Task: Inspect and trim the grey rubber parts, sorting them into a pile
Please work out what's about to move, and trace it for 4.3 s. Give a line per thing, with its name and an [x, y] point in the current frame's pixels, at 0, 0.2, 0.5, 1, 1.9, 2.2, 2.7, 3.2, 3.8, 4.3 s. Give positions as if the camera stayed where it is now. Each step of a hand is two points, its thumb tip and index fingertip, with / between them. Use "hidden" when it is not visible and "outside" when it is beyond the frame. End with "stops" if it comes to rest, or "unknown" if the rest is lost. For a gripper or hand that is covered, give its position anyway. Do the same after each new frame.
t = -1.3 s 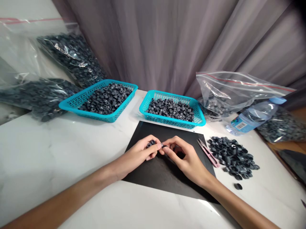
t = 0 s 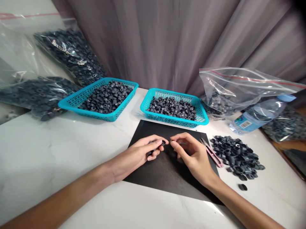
small handful of grey rubber parts: [156, 149] [157, 150] [156, 151] [157, 153] [155, 152] [154, 148] [155, 148] [160, 112] hidden hidden
grey rubber ring: [171, 142] [176, 138] [172, 140] [168, 141] [164, 145] [164, 144] hidden hidden hidden hidden
left hand: [164, 140]/[169, 143] [164, 142]/[170, 144] [164, 142]/[169, 146] [165, 145]/[169, 150] [164, 140]/[167, 148] [160, 133]/[165, 144] [165, 138]/[164, 145] [174, 112]/[171, 118] [155, 100]/[155, 100] [165, 102]/[164, 102]
right hand: [174, 143]/[172, 140] [178, 142]/[177, 137] [176, 144]/[173, 138] [172, 145]/[171, 139] [168, 151]/[167, 140] [178, 141]/[173, 136] [175, 139]/[170, 140] [175, 136]/[168, 139] [171, 137]/[164, 141] [170, 138]/[164, 142]

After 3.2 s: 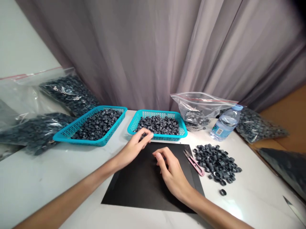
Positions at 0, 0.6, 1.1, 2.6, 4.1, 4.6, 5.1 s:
small handful of grey rubber parts: [144, 135] hidden hidden hidden [148, 118] [152, 120] [155, 120]
left hand: [155, 134]/[155, 139] [143, 123]/[143, 123] [151, 124]/[151, 123] [156, 123]/[156, 120] [151, 114]/[152, 116] [155, 113]/[158, 116] [157, 111]/[163, 114]
right hand: [159, 155]/[154, 158] [155, 156]/[151, 160] [155, 157]/[150, 162] [155, 155]/[149, 163] [164, 120]/[163, 121] [157, 114]/[156, 114] [164, 108]/[163, 115]

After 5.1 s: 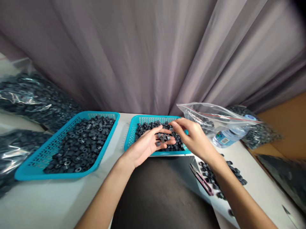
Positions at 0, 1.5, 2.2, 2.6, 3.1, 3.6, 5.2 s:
small handful of grey rubber parts: [162, 139] [171, 142] [172, 142] [172, 137] [169, 136] [167, 135] [166, 143]
left hand: [163, 126]/[171, 131] [174, 131]/[184, 132] [175, 130]/[181, 127] [181, 136]/[184, 127] [179, 135]/[181, 132] [177, 134]/[182, 133] [175, 130]/[181, 133]
right hand: [173, 124]/[170, 130] [180, 134]/[181, 133] [183, 140]/[185, 141] [181, 144]/[180, 136] [180, 144]/[179, 139] [184, 144]/[176, 137] [189, 140]/[186, 139]

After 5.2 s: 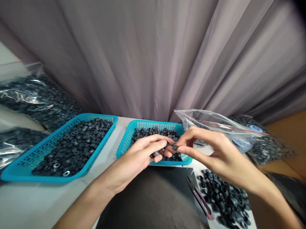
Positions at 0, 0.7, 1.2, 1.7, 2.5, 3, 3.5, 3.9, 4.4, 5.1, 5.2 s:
pink-handled thread snips: [200, 198] [200, 198] [200, 198] [200, 198] [200, 198] [203, 197] [204, 205] [198, 210] [198, 212] [195, 214] [195, 214]
small handful of grey rubber parts: [158, 152] [206, 113] hidden hidden hidden hidden hidden hidden hidden hidden hidden
grey rubber ring: [175, 148] hidden hidden hidden [188, 213] [184, 206] [185, 207] [184, 207] [185, 210] stops
left hand: [168, 139]/[175, 141] [213, 119]/[207, 117] unknown
right hand: [182, 150]/[179, 149] [239, 189]/[238, 189] [250, 200]/[246, 198] [252, 206]/[248, 205] [193, 217]/[189, 217] [199, 202]/[196, 188] [209, 208]/[200, 201] [205, 221]/[192, 202] [207, 222]/[194, 206] [204, 224]/[190, 209] [203, 224]/[191, 209]

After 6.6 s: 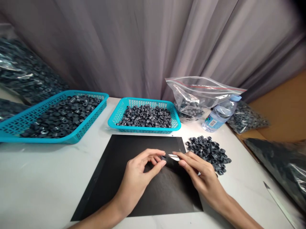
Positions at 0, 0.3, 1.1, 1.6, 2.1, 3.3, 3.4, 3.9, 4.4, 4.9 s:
pink-handled thread snips: [176, 158] [176, 161] [175, 164] [175, 163] [175, 164] [178, 162] [178, 162] [191, 172] [184, 169] [218, 147]
grey rubber ring: [164, 158] [165, 159] [166, 161] [166, 161] [166, 161] [167, 161] [167, 161] [170, 166] [172, 166] hidden
left hand: [165, 161]/[165, 154] [167, 163]/[166, 156] [168, 164]/[168, 157] [168, 164]/[169, 157] [169, 165]/[169, 157] [171, 167]/[168, 155] [171, 167]/[168, 155] [174, 170]/[166, 151] [172, 167]/[171, 161] [153, 111]/[148, 106]
right hand: [182, 164]/[172, 155] [181, 168]/[172, 158] [180, 171]/[172, 159] [180, 171]/[171, 160] [180, 171]/[171, 159] [182, 166]/[174, 157] [182, 166]/[174, 157] [179, 175]/[177, 160] [183, 167]/[176, 162] [208, 146]/[211, 149]

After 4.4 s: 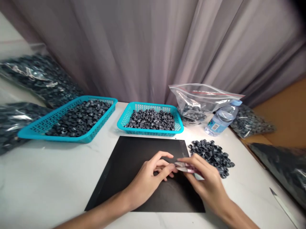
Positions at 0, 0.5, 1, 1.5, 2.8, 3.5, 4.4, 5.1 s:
pink-handled thread snips: [186, 168] [219, 148] [202, 150] [188, 155] [176, 161] [180, 156] hidden [186, 166]
large handful of grey rubber parts: hidden hidden hidden hidden [152, 153] [152, 158] [143, 160] [143, 160]
left hand: [175, 165]/[175, 160] [158, 114]/[154, 109] [161, 118]/[159, 114] unknown
right hand: [186, 167]/[179, 161] [211, 148]/[214, 151] [203, 148]/[203, 151] [193, 156]/[194, 160] [178, 167]/[175, 158] [180, 168]/[176, 157] [165, 150]/[158, 142] [162, 125]/[163, 121]

